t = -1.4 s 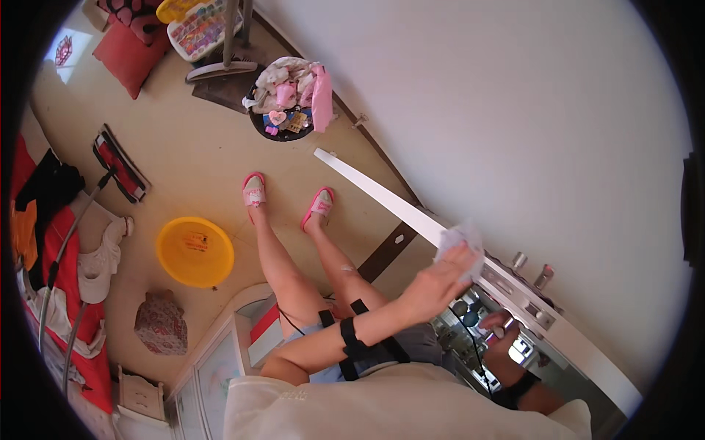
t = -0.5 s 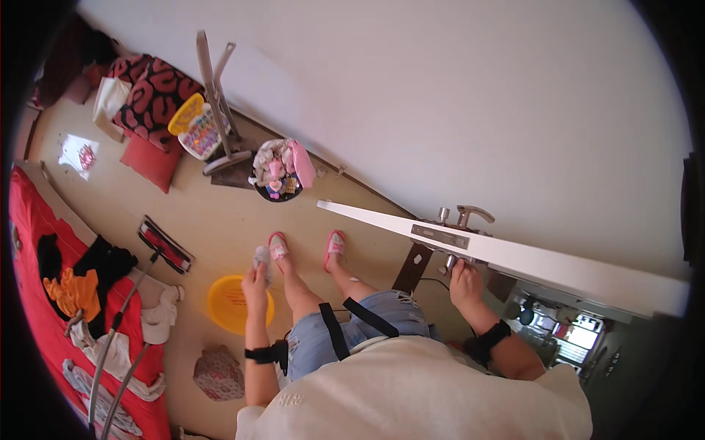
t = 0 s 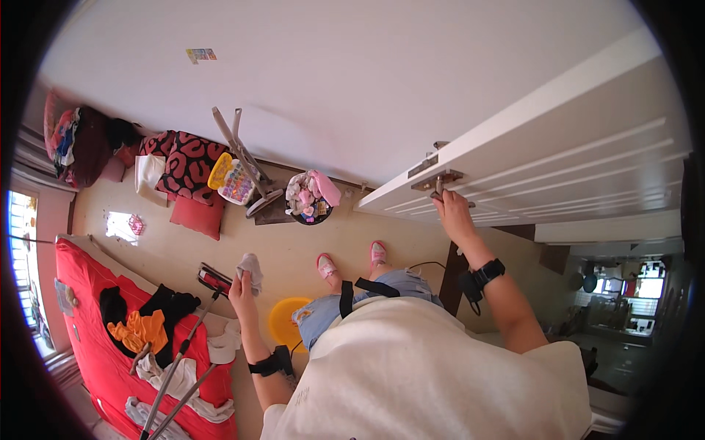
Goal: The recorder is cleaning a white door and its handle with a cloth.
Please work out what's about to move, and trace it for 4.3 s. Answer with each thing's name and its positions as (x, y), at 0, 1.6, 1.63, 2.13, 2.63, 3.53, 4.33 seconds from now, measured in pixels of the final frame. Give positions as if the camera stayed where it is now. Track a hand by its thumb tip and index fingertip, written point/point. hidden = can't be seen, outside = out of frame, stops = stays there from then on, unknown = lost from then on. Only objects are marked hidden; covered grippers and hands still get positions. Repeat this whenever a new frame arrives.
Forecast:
light gray cleaning cloth: (251, 272) (514, 271) (518, 270) (568, 260) (624, 250) hidden hidden
white paneled door: (529, 176) (628, 133) (628, 133) (628, 133) (628, 133) (638, 122) (626, 121)
left hand: (245, 273)/(247, 268) (528, 267)/(549, 239) (531, 265)/(549, 238) (566, 252)/(572, 263) (387, 174)/(380, 148) (500, 75)/(479, 45) (482, 87)/(473, 70)
right hand: (436, 199)/(443, 201) (518, 273)/(516, 255) (524, 272)/(523, 255) (567, 265)/(569, 236) (638, 254)/(634, 242) unknown

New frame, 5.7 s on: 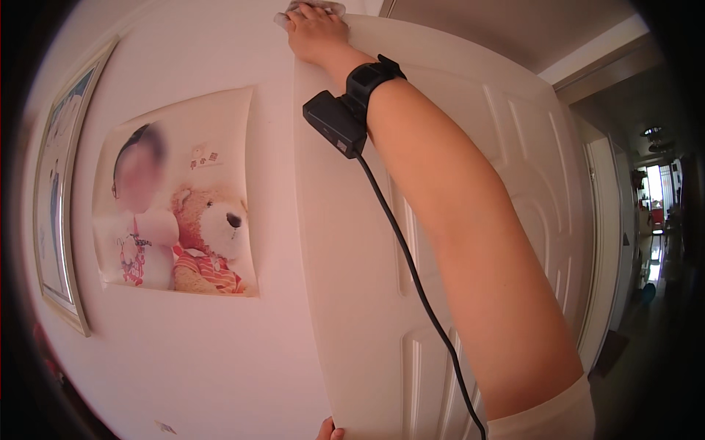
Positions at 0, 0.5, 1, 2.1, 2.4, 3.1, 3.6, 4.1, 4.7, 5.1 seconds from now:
light gray cleaning cloth: (311, 11) (394, 16) (512, 58) (559, 120) (573, 178) (579, 320) (596, 221) (580, 185) (551, 134) (567, 216)
left hand: (336, 431)/(333, 419) (312, 434)/(311, 426) outside outside/(239, 435) (255, 436)/(240, 429) (240, 423)/(230, 416) (253, 430)/(244, 422) outside/(241, 432) outside/(232, 433) (234, 432)/(222, 421)
right hand: (287, 23)/(288, 11) (378, 26)/(379, 10) (504, 63)/(501, 48) (562, 134)/(559, 120) (572, 197)/(571, 180) (582, 315)/(576, 311) (600, 206)/(591, 209) (543, 96)/(535, 82) (554, 147)/(552, 129) (565, 227)/(566, 209)

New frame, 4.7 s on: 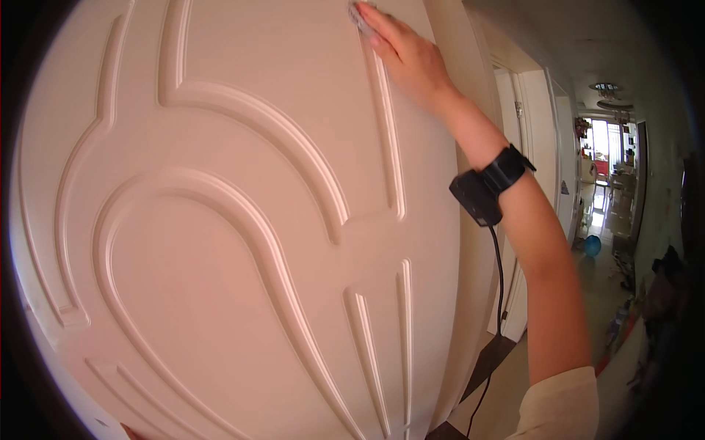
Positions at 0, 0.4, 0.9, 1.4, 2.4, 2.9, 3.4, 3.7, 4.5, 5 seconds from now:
light gray cleaning cloth: (362, 15) (404, 175) (478, 137) hidden hidden (403, 353) (423, 375) (420, 395) (415, 425) outside
left hand: (127, 427)/(123, 420) (124, 419)/(118, 410) (119, 420)/(116, 409) (119, 423)/(109, 411) (112, 412)/(108, 401) (111, 418)/(100, 405) (110, 410)/(104, 398) (105, 406)/(108, 395) unknown
right hand: (375, 38)/(365, 6) (407, 194)/(396, 162) (497, 112)/(490, 88) (417, 107)/(406, 74) (440, 140)/(429, 104) (414, 363)/(396, 365) (425, 387)/(409, 390) (435, 262)/(422, 249) (418, 429)/(404, 433) outside/(408, 434)

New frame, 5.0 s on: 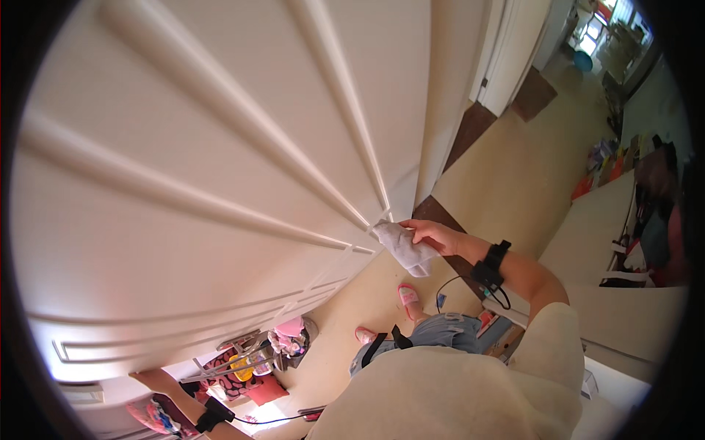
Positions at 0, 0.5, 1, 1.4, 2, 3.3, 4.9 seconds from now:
light gray cleaning cloth: (404, 246) (289, 392) (265, 427) (237, 421) hidden hidden (152, 417)
left hand: (140, 361)/(129, 359) (284, 407)/(253, 385) (253, 428)/(242, 413) (201, 417)/(189, 410) (164, 343)/(134, 334) (165, 341)/(146, 332) (172, 426)/(133, 405)
right hand: (417, 243)/(394, 230) (309, 371)/(287, 372) (279, 425)/(230, 424) (244, 425)/(232, 396) unknown

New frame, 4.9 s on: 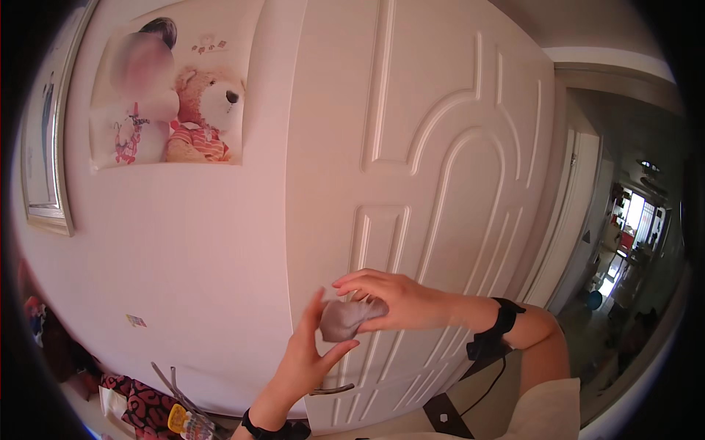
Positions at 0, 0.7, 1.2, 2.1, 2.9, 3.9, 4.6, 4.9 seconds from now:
light gray cleaning cloth: (348, 317) (446, 32) outside (469, 26) (473, 88) (419, 207) (443, 143) (425, 13)
left hand: (355, 340)/(329, 296) (306, 290)/(266, 261) (295, 291)/(285, 275) (284, 295)/(272, 280) (294, 289)/(280, 272) (298, 284)/(289, 268) (301, 288)/(289, 269) (307, 288)/(295, 268)
right hand: (363, 309)/(341, 284) (449, 24)/(447, 7) (419, 8)/outside (475, 31)/(466, 14) (458, 111)/(464, 90) (427, 196)/(409, 180) (444, 103)/(423, 113) outside

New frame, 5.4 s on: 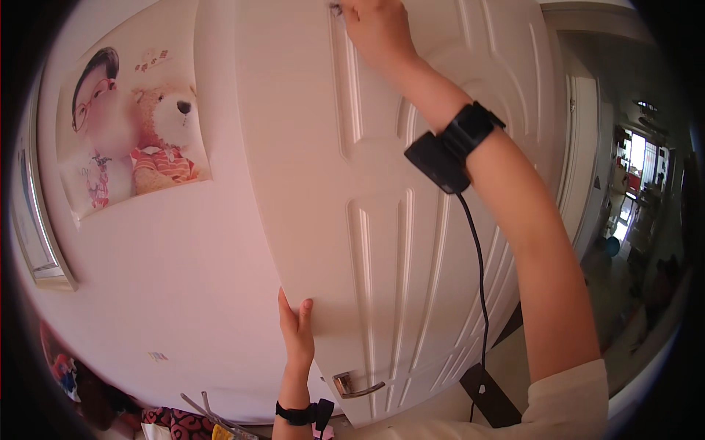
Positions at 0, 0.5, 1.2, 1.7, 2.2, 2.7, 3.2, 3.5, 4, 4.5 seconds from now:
light gray cleaning cloth: (337, 10) (370, 145) (463, 45) outside (491, 50) (472, 10) (514, 63) outside (510, 14) outside
left hand: (307, 299)/(295, 282) (302, 299)/(291, 282) (297, 301)/(280, 284) (287, 307)/(270, 291) (275, 307)/(261, 292) (265, 312)/(252, 298) (260, 311)/(245, 297) (255, 312)/(242, 298) (238, 329)/(226, 316) (239, 319)/(225, 307)
right hand: (349, 1)/outside (386, 168)/(363, 160) (475, 58)/(457, 47) outside (495, 49)/(484, 36) (478, 15)/outside (519, 58)/(507, 47) outside (516, 23)/(509, 8) (487, 4)/outside

